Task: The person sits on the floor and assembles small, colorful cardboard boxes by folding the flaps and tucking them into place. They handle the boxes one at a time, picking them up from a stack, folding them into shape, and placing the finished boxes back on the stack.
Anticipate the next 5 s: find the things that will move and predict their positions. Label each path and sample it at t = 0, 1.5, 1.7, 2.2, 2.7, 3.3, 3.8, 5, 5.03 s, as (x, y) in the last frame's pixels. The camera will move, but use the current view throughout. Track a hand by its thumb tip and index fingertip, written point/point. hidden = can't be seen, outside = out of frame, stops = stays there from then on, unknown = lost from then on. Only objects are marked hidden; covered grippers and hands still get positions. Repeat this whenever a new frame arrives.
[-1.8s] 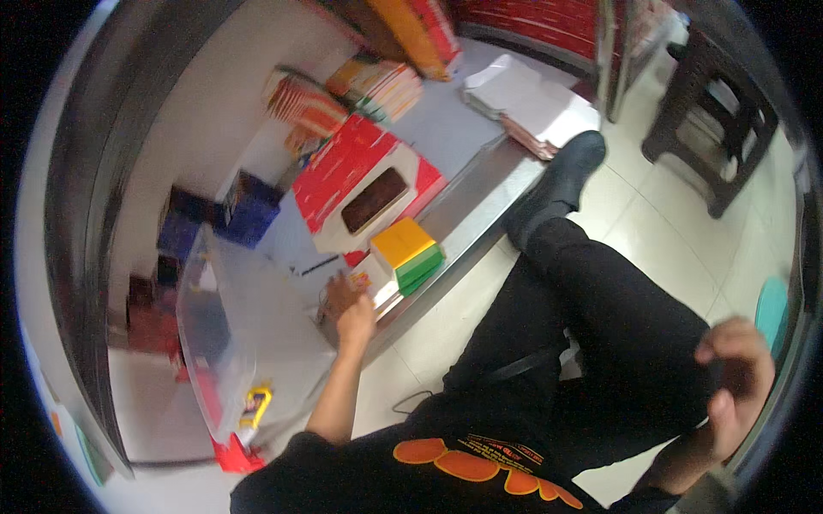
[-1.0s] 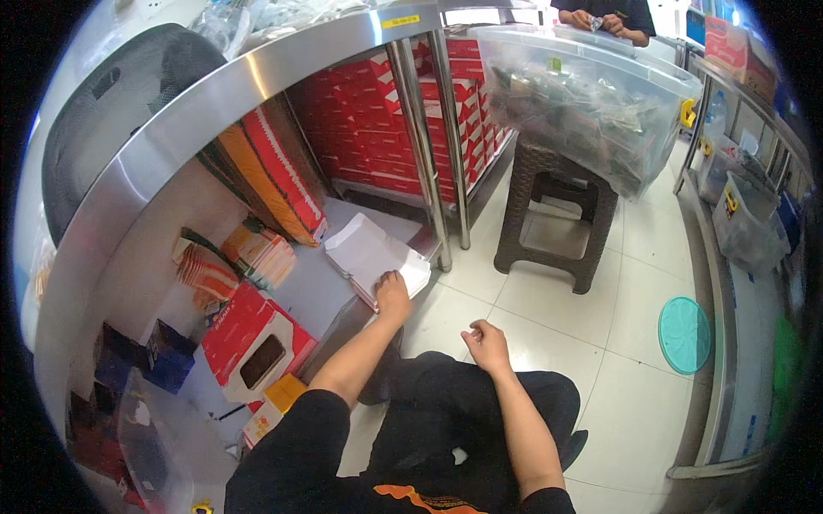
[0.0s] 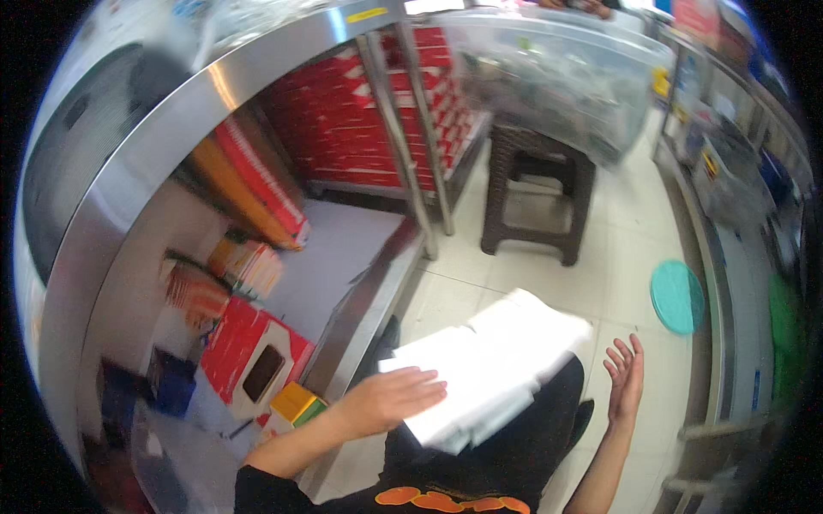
stack of flat white box blanks: (486, 368) (527, 408) (504, 440) (487, 444) (496, 451) stops
colorful printed cardboard food box: hidden hidden hidden (490, 432) (395, 303) (405, 343) (416, 353) (435, 380) (434, 383)
left hand: (414, 404)/(441, 392) (472, 424)/(468, 392) (455, 431)/(449, 403) (424, 408)/(433, 388) (267, 331)/(291, 303) (329, 309)/(330, 315) (385, 347)/(370, 341) (400, 357)/(387, 361) (397, 354)/(383, 358)
right hand: (631, 351)/(629, 332) (570, 445)/(602, 435) (564, 453)/(596, 441) (587, 445)/(632, 422) (353, 358)/(335, 344) (361, 342)/(361, 327) (389, 356)/(387, 346) (402, 357)/(396, 350) (404, 355)/(399, 346)

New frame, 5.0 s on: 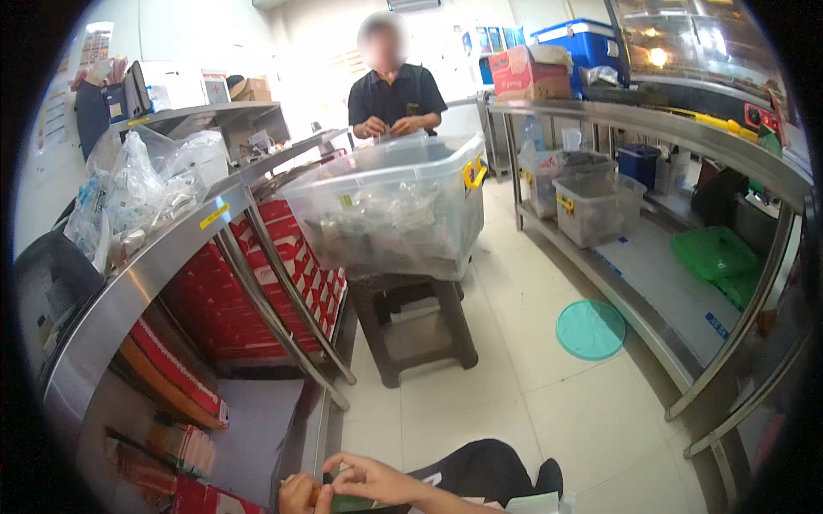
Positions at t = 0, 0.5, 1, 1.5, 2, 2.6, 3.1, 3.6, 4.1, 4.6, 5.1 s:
colorful printed cardboard food box: (373, 499) (324, 400) (282, 487) (302, 505) (293, 498) (300, 504) (298, 476) (285, 468) (324, 467) (308, 474) outside
left hand: (326, 482)/(316, 489) (351, 484)/(335, 460) (321, 468)/(307, 461) (335, 492)/(314, 479) (330, 484)/(319, 472) (333, 481)/(310, 465) (341, 483)/(327, 463) (301, 471)/(281, 462) (329, 474)/(315, 457) (318, 483)/(322, 473) (321, 487)/(311, 471)
right hand: (335, 484)/(329, 478) (354, 453)/(359, 441) (341, 474)/(339, 461) (350, 473)/(342, 460) (351, 471)/(342, 468) (352, 470)/(346, 466) (339, 483)/(327, 455) (333, 493)/(325, 457) (345, 478)/(353, 433) (344, 502)/(331, 460) (349, 502)/(357, 498)

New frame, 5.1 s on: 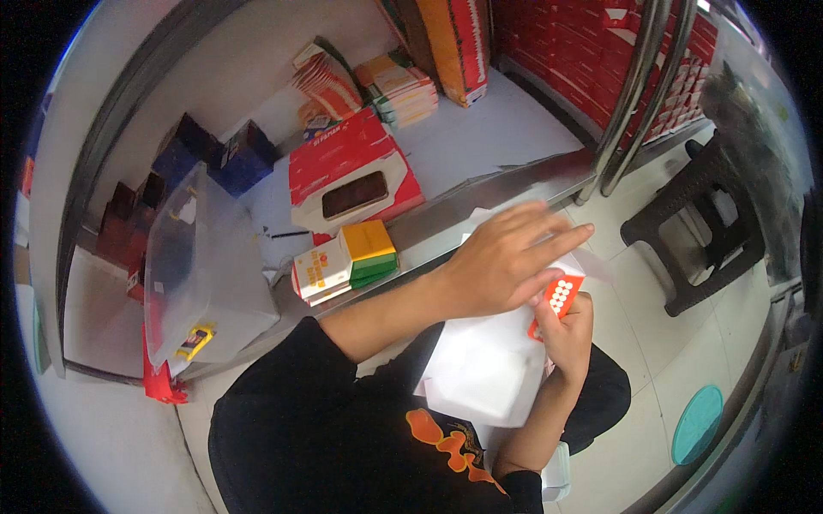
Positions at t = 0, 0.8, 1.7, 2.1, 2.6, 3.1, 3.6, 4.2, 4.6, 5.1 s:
colorful printed cardboard food box: (502, 321) (515, 272) (505, 278) (514, 276) (523, 239) (538, 278) (538, 294) (517, 304) (525, 296) (537, 291)
left hand: (552, 263)/(569, 242) (537, 233)/(524, 216) (558, 270)/(561, 268) (567, 271)/(568, 268) (572, 277)/(576, 270) (537, 226)/(543, 218) (542, 267)/(535, 263) (538, 254)/(522, 260) (536, 260)/(528, 260) (532, 261)/(527, 259)
right hand: (534, 294)/(541, 297) (579, 273)/(574, 272) (567, 274)/(565, 275) (574, 277)/(575, 277) (563, 281)/(576, 261) (547, 293)/(544, 283) (565, 278)/(568, 270) (537, 278)/(537, 278) (539, 277)/(536, 273) (541, 276)/(541, 270)

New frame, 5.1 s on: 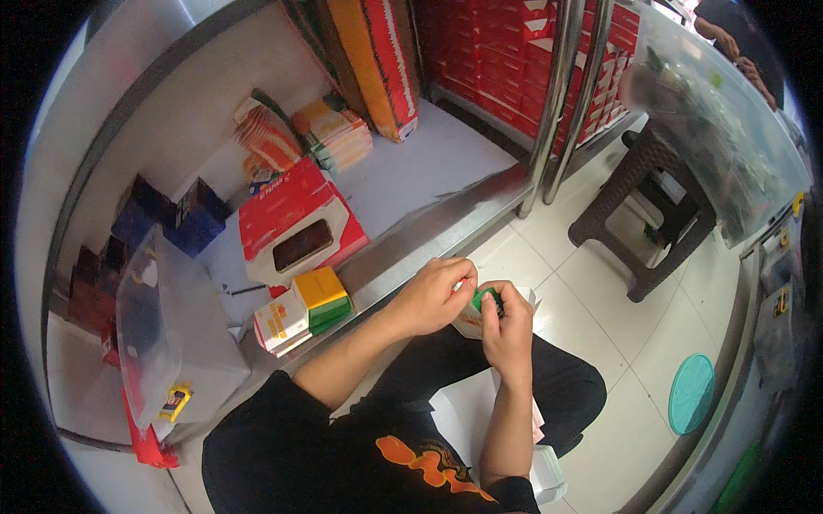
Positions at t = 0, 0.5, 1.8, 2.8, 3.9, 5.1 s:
colorful printed cardboard food box: (484, 311) (473, 323) (452, 245) (472, 255) (478, 270) (477, 259)
left hand: (473, 284)/(468, 283) (477, 297)/(468, 295) (442, 277)/(440, 229) (458, 266)/(447, 237) (461, 261)/(453, 246) (460, 264)/(448, 236)
right hand: (485, 296)/(485, 291) (476, 303)/(480, 298) (460, 310)/(459, 290) (469, 297)/(474, 289) (471, 304)/(476, 303) (476, 299)/(476, 297)

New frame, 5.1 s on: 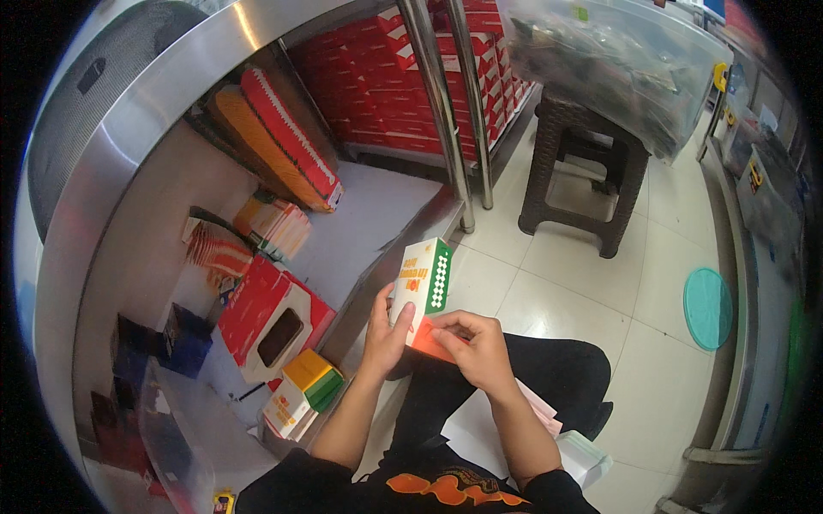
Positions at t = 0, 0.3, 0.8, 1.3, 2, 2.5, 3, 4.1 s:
colorful printed cardboard food box: (424, 296) (427, 308) (417, 325) (409, 335) (418, 343) (428, 347) (427, 344) (428, 335)
left hand: (412, 306)/(395, 284) (424, 337)/(399, 283) (420, 327)/(409, 292) (409, 307)/(409, 308) (417, 310)/(409, 299) (427, 316)/(421, 310) (428, 318)/(426, 309) (431, 318)/(430, 310)
right hand: (435, 332)/(435, 329) (430, 342)/(432, 331) (439, 324)/(451, 321) (417, 332)/(423, 308) (436, 319)/(435, 304) (443, 312)/(442, 302) (445, 311)/(445, 303) (443, 317)/(443, 311)

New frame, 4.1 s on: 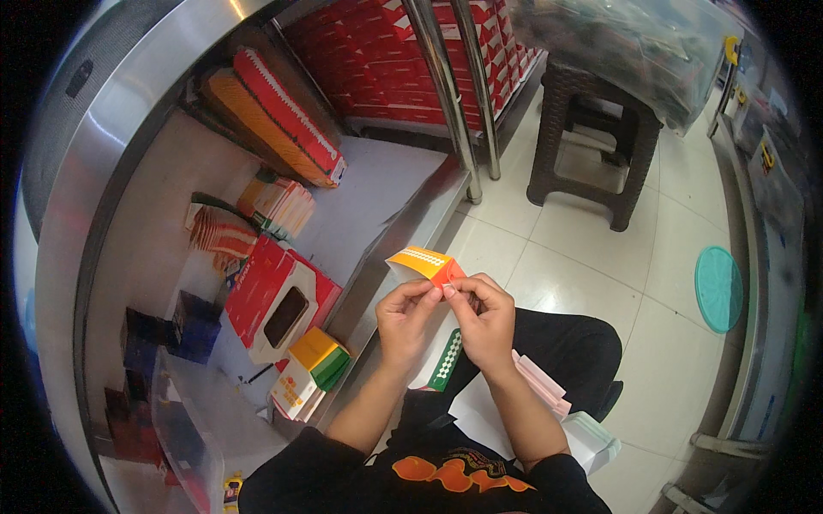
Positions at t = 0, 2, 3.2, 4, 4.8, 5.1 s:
colorful printed cardboard food box: (432, 311) (429, 290) (416, 291) (478, 257) (435, 320) (406, 352)
left hand: (435, 293)/(434, 284) (449, 292)/(449, 293) (446, 288)/(447, 286) (383, 298)/(388, 250) (425, 319)/(403, 284) (395, 330)/(399, 313)
right hand: (448, 291)/(448, 285) (466, 291)/(469, 287) (459, 291)/(461, 279) (509, 266)/(495, 252) (446, 294)/(440, 290) (412, 342)/(392, 306)

